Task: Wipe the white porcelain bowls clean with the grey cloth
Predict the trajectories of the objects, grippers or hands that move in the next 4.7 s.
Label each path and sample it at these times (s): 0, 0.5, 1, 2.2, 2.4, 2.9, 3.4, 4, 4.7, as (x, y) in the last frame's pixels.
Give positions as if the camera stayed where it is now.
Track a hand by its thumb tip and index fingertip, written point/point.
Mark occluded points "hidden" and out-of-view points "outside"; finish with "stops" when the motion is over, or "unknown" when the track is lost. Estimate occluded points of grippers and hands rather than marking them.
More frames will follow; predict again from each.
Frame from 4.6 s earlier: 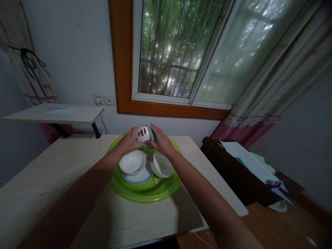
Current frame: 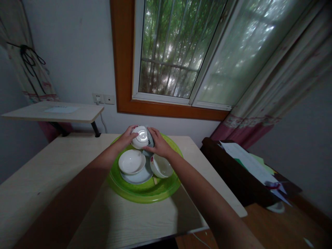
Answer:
grey cloth: (149, 141) (146, 142) (147, 143) (142, 137) (145, 140) stops
left hand: (138, 134)/(138, 127) (136, 132)/(133, 127) (136, 133)/(133, 127) stops
right hand: (144, 149)/(148, 128) (144, 148)/(140, 136) (148, 141)/(144, 132) (145, 147)/(138, 138) (147, 143)/(142, 137) (146, 144)/(141, 135) (145, 146)/(140, 136) (146, 143)/(141, 135) (147, 142)/(142, 134)

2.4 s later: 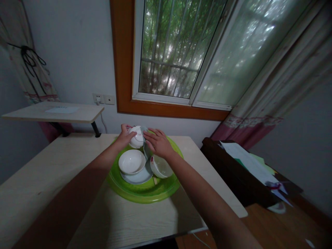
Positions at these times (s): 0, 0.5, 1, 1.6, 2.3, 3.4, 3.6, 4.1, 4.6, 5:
left hand: (136, 133)/(129, 127) (136, 133)/(129, 128) (137, 134)/(130, 128) (137, 134)/(131, 129) (137, 135)/(130, 128) (134, 131)/(127, 127) (136, 133)/(129, 128) (138, 134)/(134, 126) (143, 139)/(139, 128) (143, 142)/(139, 129)
right hand: (147, 143)/(142, 137) (146, 144)/(141, 135) (145, 146)/(140, 136) (146, 143)/(141, 135) (147, 142)/(142, 134) (146, 144)/(148, 128) (146, 147)/(148, 129) (146, 144)/(149, 128) (152, 136)/(149, 129) (150, 139)/(150, 128)

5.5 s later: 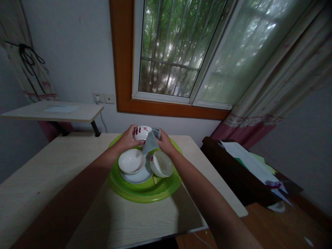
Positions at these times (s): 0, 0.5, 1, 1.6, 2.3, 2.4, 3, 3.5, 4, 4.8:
white porcelain bowl with red pattern: (143, 133) (144, 134) (144, 131) (143, 130) (143, 133) (143, 134) (139, 132) (139, 135) (141, 133) (137, 128)
grey cloth: (151, 142) (152, 141) (152, 140) (156, 138) (155, 140) (154, 138) (146, 131) (142, 130) (146, 130) (147, 136)
left hand: (144, 143)/(139, 128) (143, 142)/(143, 130) (144, 141)/(139, 126) (144, 138)/(135, 124) (145, 139)/(137, 127) (144, 140)/(138, 128) (143, 137)/(135, 127) (144, 140)/(138, 129) (144, 140)/(138, 128) (141, 133)/(130, 123)
right hand: (152, 137)/(151, 133) (154, 136)/(151, 130) (156, 134)/(159, 131) (159, 133)/(160, 134) (155, 132)/(158, 131) (154, 133)/(156, 131) (149, 139)/(145, 129) (147, 142)/(142, 132) (150, 139)/(145, 129) (151, 139)/(146, 128)

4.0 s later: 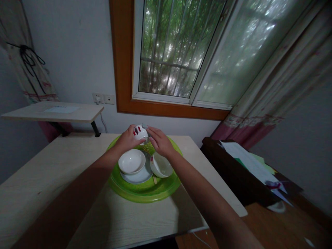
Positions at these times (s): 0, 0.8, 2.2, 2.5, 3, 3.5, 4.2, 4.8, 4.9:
grey cloth: (146, 131) (147, 137) (150, 133) (152, 137) (155, 138) (156, 133) (150, 131) (150, 139) (151, 136)
left hand: (144, 140)/(138, 128) (141, 134)/(130, 124) (145, 140)/(137, 128) (143, 137)/(133, 125) (143, 138)/(134, 125) (142, 140)/(139, 127) (142, 140)/(138, 128) (141, 138)/(135, 126) (141, 138)/(135, 126)
right hand: (150, 139)/(145, 130) (150, 139)/(146, 129) (148, 140)/(147, 126) (148, 140)/(152, 125) (148, 140)/(154, 126) (149, 140)/(153, 125) stops

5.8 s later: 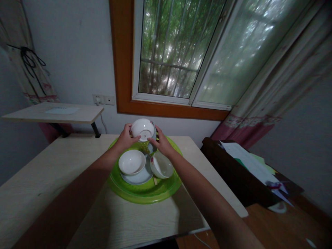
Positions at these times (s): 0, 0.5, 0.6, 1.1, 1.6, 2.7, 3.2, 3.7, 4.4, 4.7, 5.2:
white porcelain bowl with red pattern: (143, 129) (144, 134) (144, 134) (145, 135) stops
left hand: (140, 136)/(134, 126) (142, 140)/(138, 128) (142, 140)/(138, 128) (143, 142)/(141, 129) (143, 142)/(141, 130) (143, 143)/(141, 131) (143, 143)/(140, 131) (143, 145)/(139, 134) unknown

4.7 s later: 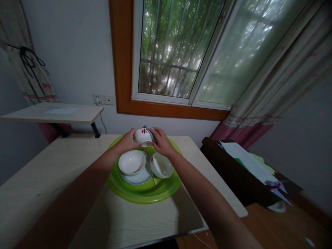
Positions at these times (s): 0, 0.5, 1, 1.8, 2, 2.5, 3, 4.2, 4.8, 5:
grey cloth: (151, 133) (152, 134) (152, 134) (151, 135) (151, 134) (151, 134) (151, 134) (149, 139) (148, 137) (148, 141)
left hand: (142, 145)/(138, 135) (142, 145)/(139, 135) (142, 145)/(138, 135) (141, 145)/(138, 135) (141, 145)/(138, 135) (141, 145)/(139, 135) (142, 145)/(140, 133) (141, 140)/(136, 130) stops

